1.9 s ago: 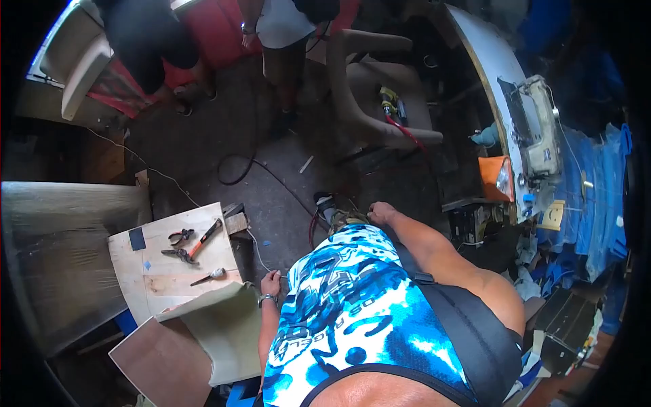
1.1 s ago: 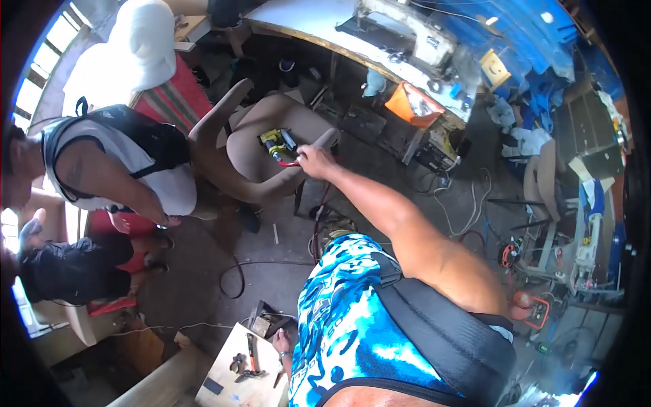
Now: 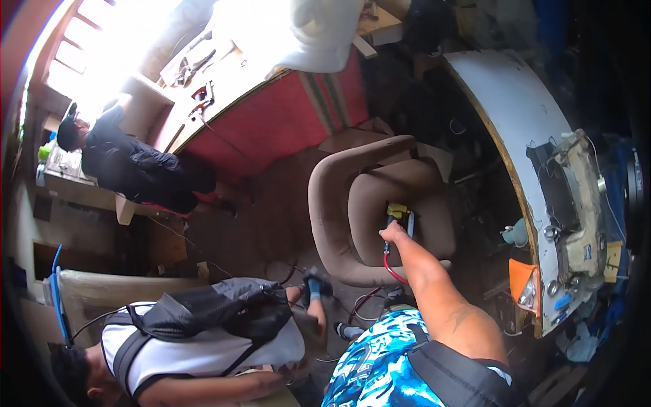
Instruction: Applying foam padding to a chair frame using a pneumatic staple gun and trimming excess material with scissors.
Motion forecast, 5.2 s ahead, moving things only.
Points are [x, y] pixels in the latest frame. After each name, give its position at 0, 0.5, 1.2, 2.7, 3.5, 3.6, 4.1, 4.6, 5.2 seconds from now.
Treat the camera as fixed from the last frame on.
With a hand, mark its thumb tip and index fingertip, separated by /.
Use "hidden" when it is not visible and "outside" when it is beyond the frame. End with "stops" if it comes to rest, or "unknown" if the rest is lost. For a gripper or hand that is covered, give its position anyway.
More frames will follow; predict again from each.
yellow pneumatic staple gun: [398, 216] [405, 210] [478, 314] [513, 280] [517, 285] [516, 283] [495, 283] [489, 286] [486, 287]
red air hose: [392, 271] [356, 312] [367, 326] [386, 340] [396, 336] [395, 335] [389, 336] [386, 336] [384, 336]
left hand: [319, 349]/[317, 348] [348, 345]/[347, 341] [362, 347]/[359, 343] [369, 346]/[361, 350] [389, 325]/[383, 325] [389, 330]/[384, 331] [389, 334]/[385, 334] [387, 333]/[382, 334] [384, 332]/[380, 332]
right hand: [381, 233]/[396, 222] [399, 215]/[412, 219] [467, 327]/[471, 323] [510, 275]/[505, 276] [510, 277]/[505, 280] [508, 279]/[504, 280] [486, 284]/[488, 280] [478, 285]/[479, 285] [473, 290]/[474, 290]

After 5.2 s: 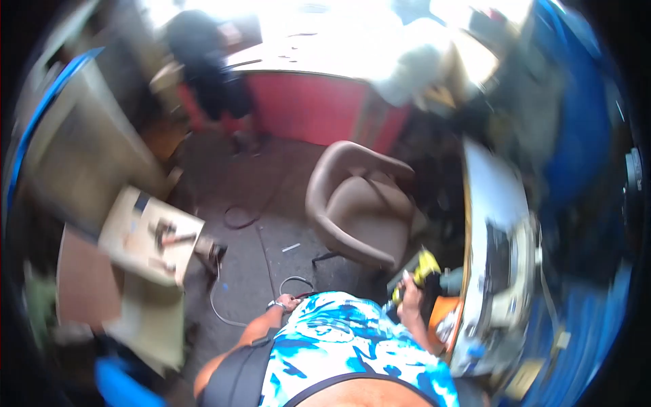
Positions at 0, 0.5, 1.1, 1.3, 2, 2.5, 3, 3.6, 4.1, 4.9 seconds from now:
yellow pneumatic staple gun: [417, 275] [421, 308] [427, 353] [432, 367] [446, 401] [447, 406] [465, 396] [466, 400] outside outside
red air hose: [304, 295] [368, 306] [373, 339] [385, 359] [415, 385] [421, 389] [432, 384] [438, 386] [432, 388] [429, 389]
strip of staples: hidden hidden hidden hidden hidden [469, 343] [484, 372] [479, 379] hidden hidden
left hand: [300, 301]/[295, 302] [338, 289]/[329, 293] [411, 340]/[421, 325] [418, 357]/[426, 345] [459, 344]/[461, 339] [464, 348]/[472, 341] [484, 370]/[489, 368] [477, 380]/[485, 376] [480, 337]/[483, 333] [499, 350]/[502, 346]
right hand: [406, 274]/[406, 276] [411, 305]/[413, 304] [430, 355]/[428, 347] [437, 369]/[432, 363] [449, 404]/[453, 393] outside/[453, 398] [463, 403]/[467, 386] [463, 404]/[467, 393] outside/[460, 399] outside/[459, 403]

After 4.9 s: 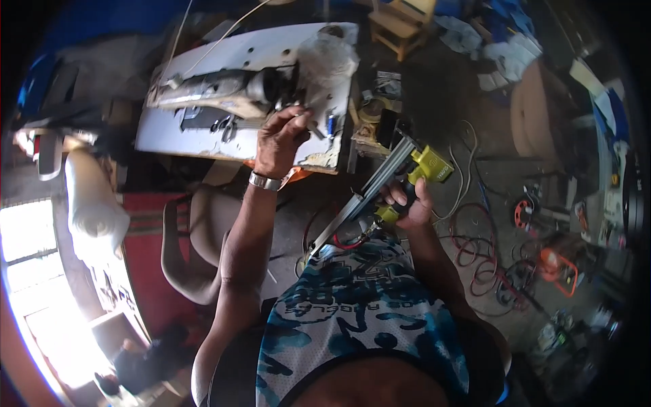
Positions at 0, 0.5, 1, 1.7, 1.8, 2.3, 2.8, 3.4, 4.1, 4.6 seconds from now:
yellow pneumatic staple gun: [415, 175] [322, 174] [283, 228] [242, 319] [248, 336] [248, 337] [254, 281] [293, 268] [325, 255] [310, 296]
red air hose: [345, 246] [314, 268] [317, 317] [296, 328] [294, 337] [277, 325] [271, 298] [308, 279] [328, 298] [363, 329]
strip of staples: [316, 131] [267, 186] hidden hidden hidden hidden hidden hidden hidden hidden
left hand: [300, 121]/[299, 112] [271, 192]/[250, 189] [243, 296]/[229, 284] [269, 337]/[257, 335] [267, 342]/[260, 341] [265, 335]/[260, 328] [210, 380]/[191, 379] outside [405, 317]/[410, 314] outside
right hand: [426, 179]/[398, 170] [337, 176]/[305, 188] [295, 217]/[281, 238] [257, 331]/[249, 328] [263, 350]/[258, 347] [262, 352]/[252, 349] [270, 285]/[264, 278] [346, 220]/[342, 207] [341, 258]/[338, 240] [322, 295]/[319, 285]

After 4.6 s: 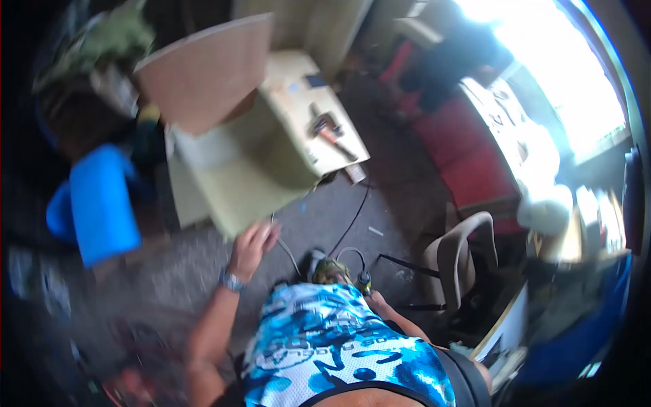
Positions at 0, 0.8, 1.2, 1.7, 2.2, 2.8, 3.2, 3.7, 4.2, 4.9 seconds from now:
yellow pneumatic staple gun: [364, 284] [364, 241] [359, 238] [289, 134] [153, 118] [157, 132] [160, 136] [162, 140] [167, 144] [164, 151]
red air hose: [291, 281] [195, 282] [174, 316] [172, 279] [190, 124] [201, 129] [202, 130] [201, 131] [208, 131] [196, 137]
wooden chair frame with green foam: [242, 153] [242, 153] [241, 156] [235, 149] [227, 144] [221, 144] [220, 147] [206, 154] [204, 156] [199, 161]
left hand: [267, 231]/[277, 235] [356, 186]/[358, 185] [199, 188]/[200, 195] [186, 144]/[185, 154] [183, 143]/[188, 148] [185, 144]/[191, 147] [189, 145]/[192, 149] [187, 150]/[192, 154] [191, 153]/[197, 158] [198, 161]/[204, 165]
right hand: [358, 297]/[362, 298] [362, 253]/[368, 253] [364, 248]/[369, 247] [293, 145]/[293, 142] [150, 122]/[165, 115] [154, 142]/[164, 125] [158, 145]/[165, 128] [160, 149]/[169, 131] [165, 149]/[175, 140] [163, 159]/[171, 141]

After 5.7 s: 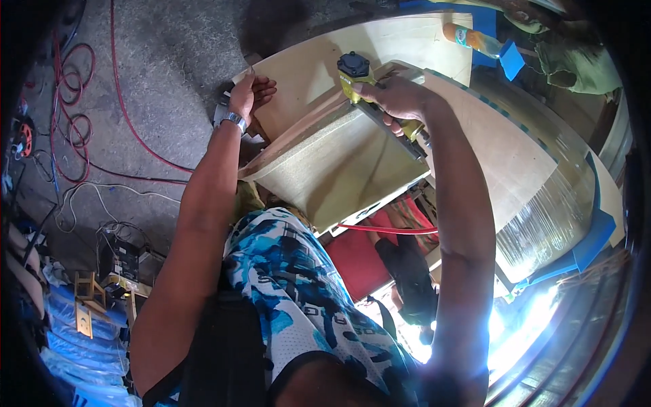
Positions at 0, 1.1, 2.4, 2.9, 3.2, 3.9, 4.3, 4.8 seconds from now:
yellow pneumatic staple gun: [368, 92] [278, 232] [286, 238] [287, 234] [284, 225] [291, 220] [294, 219] [289, 212]
red air hose: [387, 230] [311, 247] [304, 236] [307, 245] [299, 257] [297, 262] [298, 253] [288, 250]
wooden chair frame with green foam: [346, 163] [346, 163] [359, 109] [373, 125] [377, 127] [375, 127] [375, 116] [370, 133]
left hand: [249, 70]/[266, 80] [282, 111]/[296, 90] [300, 158]/[312, 156] [281, 160]/[283, 165] [282, 158]/[283, 167] [285, 167]/[289, 155] [285, 164]/[286, 150] [287, 162]/[288, 147]
right hand: [354, 91]/[378, 112] [274, 240]/[267, 248] [287, 237]/[272, 239] [290, 236]/[272, 230] [287, 229]/[272, 223] [297, 227]/[272, 218] [300, 223]/[278, 216] [299, 216]/[276, 207]

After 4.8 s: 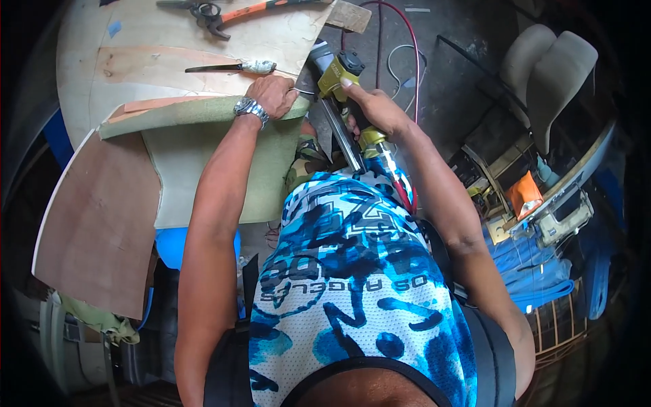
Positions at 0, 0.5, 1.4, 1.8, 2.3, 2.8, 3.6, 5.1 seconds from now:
yellow pneumatic staple gun: [346, 92] [343, 96] [334, 92] [329, 95] [324, 98] [314, 95] [309, 94] [318, 80]
red air hose: [416, 71] [413, 81] [416, 72] [415, 74] [412, 76] [404, 70] [398, 72] [395, 74]
wooden chair frame with green foam: [191, 163] [186, 159] [184, 168] [181, 167] [182, 169] [183, 169] [241, 164] [248, 158]
left hand: [298, 91]/[284, 94] [289, 95]/[279, 95] [296, 96]/[283, 98] [287, 94]/[275, 95] [291, 95]/[280, 94] [288, 94]/[280, 94] [263, 93]/[249, 95] [244, 78]/[235, 78]
right hand: [344, 82]/[345, 108] [344, 82]/[338, 109] [331, 79]/[331, 110] [329, 86]/[328, 112] [323, 84]/[325, 113] [311, 84]/[313, 110] [302, 79]/[307, 107] [322, 64]/[321, 88]

